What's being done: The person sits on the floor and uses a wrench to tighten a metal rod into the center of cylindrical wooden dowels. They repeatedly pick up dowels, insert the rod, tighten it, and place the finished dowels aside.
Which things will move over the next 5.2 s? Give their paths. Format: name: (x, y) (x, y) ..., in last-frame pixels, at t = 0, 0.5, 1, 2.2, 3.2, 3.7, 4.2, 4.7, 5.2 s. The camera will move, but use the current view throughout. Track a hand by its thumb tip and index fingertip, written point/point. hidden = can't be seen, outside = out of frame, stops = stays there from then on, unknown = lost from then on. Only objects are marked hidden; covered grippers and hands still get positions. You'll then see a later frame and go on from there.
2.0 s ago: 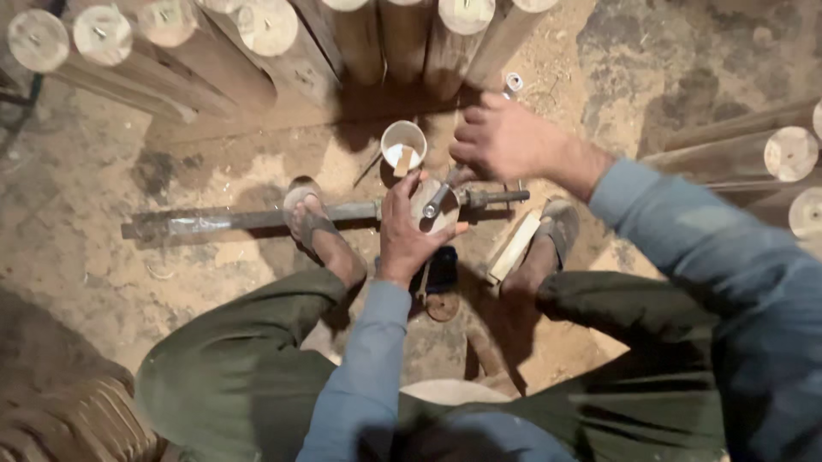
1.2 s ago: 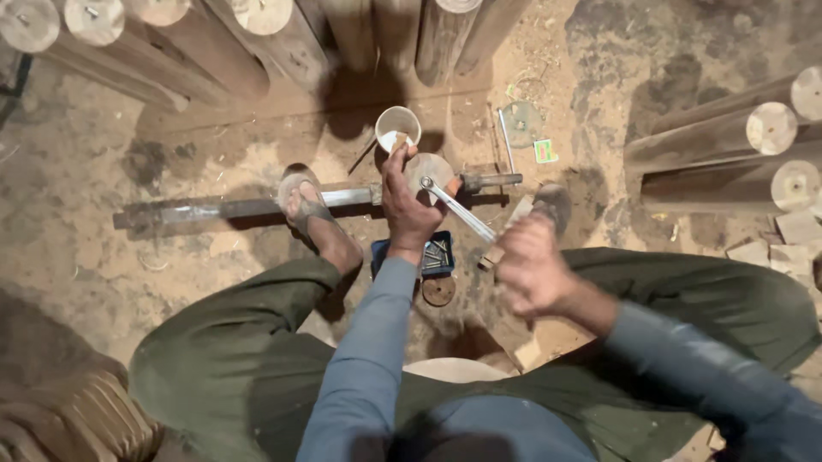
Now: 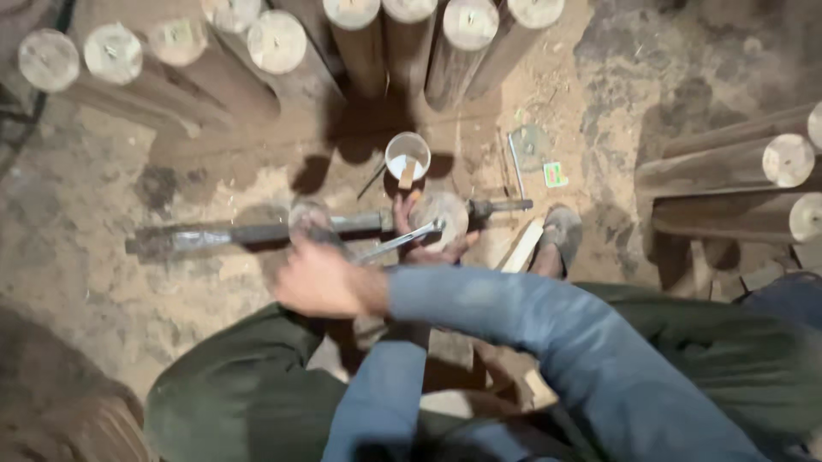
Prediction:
long silver ring wrench: (383, 249) (484, 255) (380, 203) (443, 160) (495, 251) (426, 170) (399, 267) (495, 238) (428, 174)
thick wooden dowel: (439, 221) (437, 217) (447, 204) (428, 226) (430, 224) (434, 230) (433, 226) (428, 218) (438, 222)
right hand: (307, 272)/(306, 260) (516, 286)/(500, 263) (286, 195)/(288, 197) (421, 92)/(414, 86) (529, 257)/(502, 224) (374, 103)/(365, 92) (330, 317)/(310, 307) (541, 232)/(518, 209) (352, 97)/(347, 94)

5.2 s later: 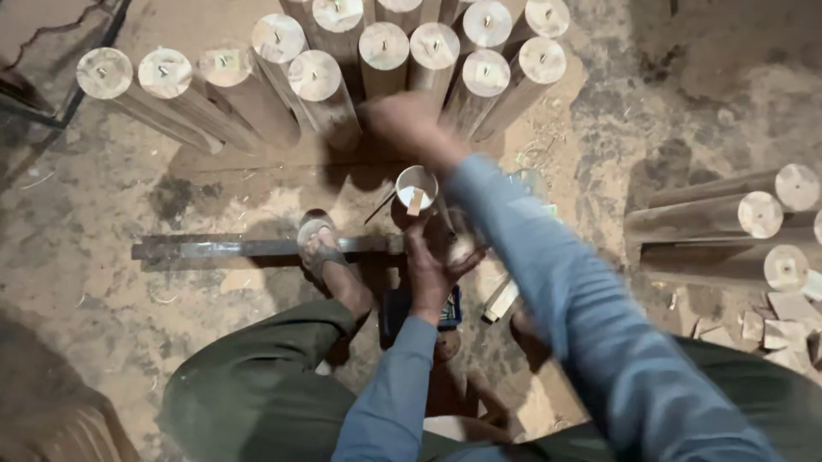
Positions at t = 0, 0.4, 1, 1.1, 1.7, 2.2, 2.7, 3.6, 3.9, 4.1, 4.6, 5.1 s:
long silver ring wrench: (439, 199) (489, 268) (456, 290) (466, 294) (522, 231) (524, 248) (525, 227) (610, 277) (596, 290) (578, 292) (556, 304) (497, 341)
short open-end wrench: hidden hidden hidden hidden hidden hidden hidden (475, 329) (440, 284) (442, 277) (429, 268) (422, 255)
left hand: (476, 255)/(419, 219) (478, 254)/(424, 214) (458, 257)/(433, 216) (465, 260)/(433, 218) (478, 271)/(433, 220) (474, 271)/(432, 222) (441, 293)/(411, 269) (467, 332)/(466, 330) (440, 299)/(437, 296) (441, 285)/(437, 285) (429, 269)/(425, 271) (423, 256)/(418, 259)
right hand: (378, 125)/(373, 123) (522, 284)/(509, 288) (459, 270)/(448, 280) (469, 279)/(457, 291) (465, 242)/(499, 243) (473, 246)/(488, 250) (516, 222)/(510, 223) (614, 255)/(596, 265) (603, 260)/(586, 267) (581, 264)/(567, 273) (550, 277)/(539, 286) (489, 321)/(479, 332)

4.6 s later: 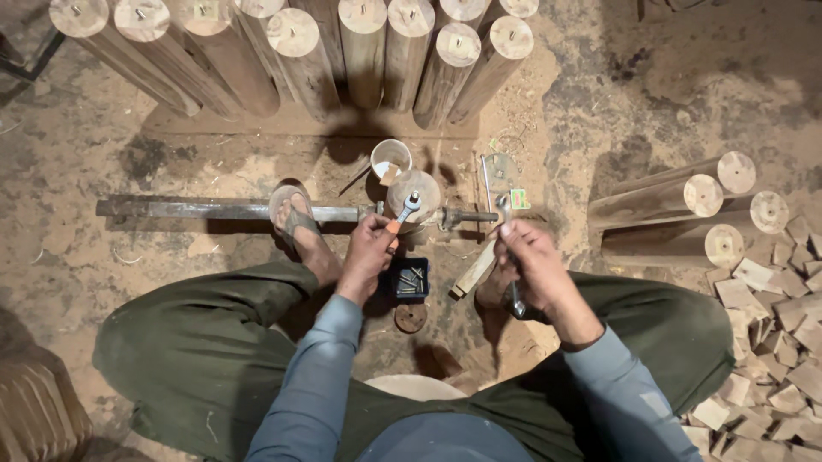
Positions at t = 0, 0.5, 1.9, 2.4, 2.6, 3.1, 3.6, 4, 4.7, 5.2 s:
long silver ring wrench: (511, 257) (455, 293) (390, 259) (414, 257) (437, 249) (450, 253) (478, 221) (481, 232) (480, 240) (455, 247)
short open-end wrench: (397, 223) (391, 211) (382, 229) (385, 228) (383, 223) (378, 213) (397, 232) (408, 237) (422, 232) (418, 227)
left hand: (396, 224)/(393, 227) (392, 211)/(387, 215) (389, 201)/(376, 241) (388, 202)/(368, 242) (389, 200)/(369, 239) (389, 203)/(376, 227) (399, 238)/(398, 253) (409, 243)/(411, 255) (423, 226)/(438, 242) (416, 225)/(433, 238)
right hand: (507, 230)/(496, 240) (449, 273)/(438, 284) (397, 257)/(378, 287) (419, 263)/(424, 296) (442, 260)/(453, 281) (458, 250)/(457, 269) (482, 229)/(470, 248) (483, 238)/(472, 257) (483, 248)/(471, 266) (460, 256)/(450, 275)

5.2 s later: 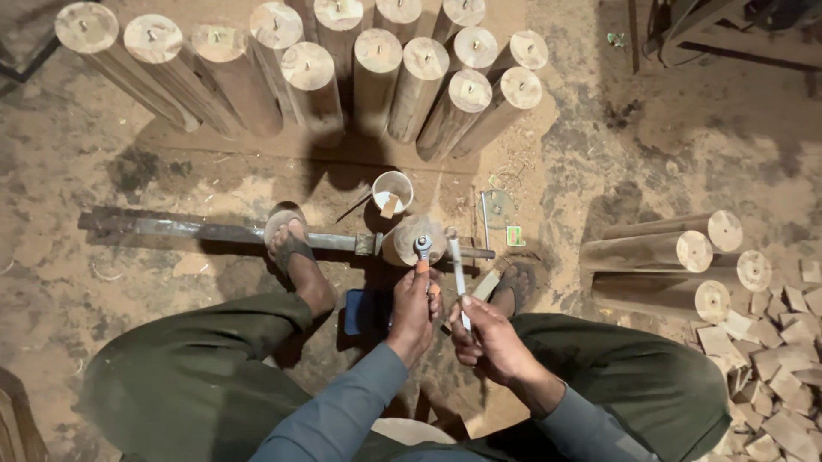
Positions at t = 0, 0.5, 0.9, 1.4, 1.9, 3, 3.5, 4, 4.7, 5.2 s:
long silver ring wrench: (461, 293) (435, 300) (444, 308) (505, 268) (403, 309) (399, 291) (400, 291) (400, 290) (401, 298) (401, 297)
short open-end wrench: (423, 267) (422, 269) (423, 278) (413, 283) (385, 281) (381, 258) (382, 257) (382, 257) (382, 263) (384, 263)
left hand: (421, 265)/(437, 278) (419, 266)/(440, 278) (430, 266)/(437, 284) (435, 289)/(425, 307) (386, 275)/(401, 293) (388, 246)/(404, 262) (388, 245)/(401, 263) (390, 248)/(405, 261) stops
right hand: (466, 301)/(456, 320) (441, 303)/(430, 320) (446, 308)/(448, 332) (495, 267)/(492, 284) (427, 312)/(430, 306) (416, 258)/(414, 247) (417, 257)/(422, 244) (418, 258)/(421, 241) (415, 259)/(423, 242) (420, 258)/(413, 240)

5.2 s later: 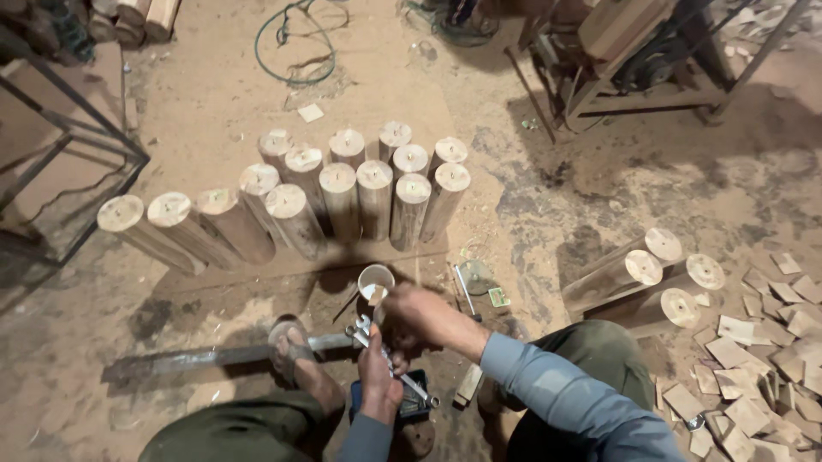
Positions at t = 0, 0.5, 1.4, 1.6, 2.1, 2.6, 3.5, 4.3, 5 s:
long silver ring wrench: (396, 367) (397, 374) (395, 379) (392, 378) (392, 374) (366, 364) (354, 330) (357, 324) (356, 324)
short open-end wrench: (375, 339) (373, 342) (371, 348) (369, 348) (365, 344) (344, 337) (350, 321) stops
thin metal rod: (464, 291) (464, 291) (464, 291) (464, 291) (464, 291) (464, 291) (457, 280) (476, 356) (476, 303)
left hand: (378, 329)/(389, 334) (373, 331)/(387, 340) (370, 340)/(384, 344) (372, 340)/(381, 345) (362, 331)/(376, 340) (353, 328)/(356, 341) (363, 317)/(358, 321) (364, 301)/(361, 313) (364, 304)/(362, 313)
right hand: (398, 322)/(389, 307) (391, 330)/(388, 316) (394, 330)/(392, 320) (391, 331)/(382, 318) (404, 340)/(384, 314) (432, 342)/(408, 307) (453, 255)/(446, 267) (462, 311)/(468, 316) (466, 263)/(467, 270)

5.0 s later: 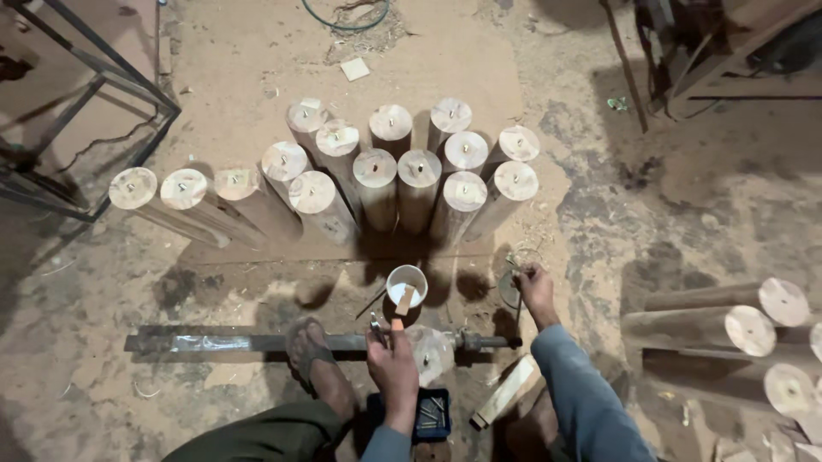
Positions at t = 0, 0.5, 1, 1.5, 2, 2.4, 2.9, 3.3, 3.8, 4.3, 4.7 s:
long silver ring wrench: (385, 344) (382, 333) (260, 348) (346, 458) (400, 412) hidden hidden hidden (302, 344) (254, 346) (282, 321)
short open-end wrench: (380, 332) (378, 318) (218, 312) (365, 438) (420, 388) hidden hidden hidden (285, 300) (226, 290) (258, 266)
thick wooden dowel: (428, 354) (429, 352) (396, 348) (172, 301) (174, 284) hidden hidden hidden (172, 275) stops
thick wooden dowel: (732, 380) (732, 380) (732, 380) (732, 380) (732, 380) (732, 380) (750, 366) (738, 381) outside (481, 408) (438, 345)
thin metal rod: (519, 305) (522, 363) stops
left hand: (397, 323)/(394, 331) (392, 311)/(394, 316) (283, 341)/(265, 320) (346, 455)/(354, 435) (331, 370)/(352, 381) (277, 326)/(294, 354) (273, 256)/(293, 279) (303, 235)/(322, 256) (295, 295)/(314, 307) (242, 298)/(268, 298) (275, 267)/(296, 296)
right hand: (517, 270)/(516, 276) (429, 384)/(446, 319) (395, 375)/(392, 302) (166, 321)/(149, 269) (193, 305)/(166, 262) (568, 317)/(579, 320) (758, 354)/outside (739, 382)/outside outside (479, 411)/(532, 366) (457, 346)/(489, 305)

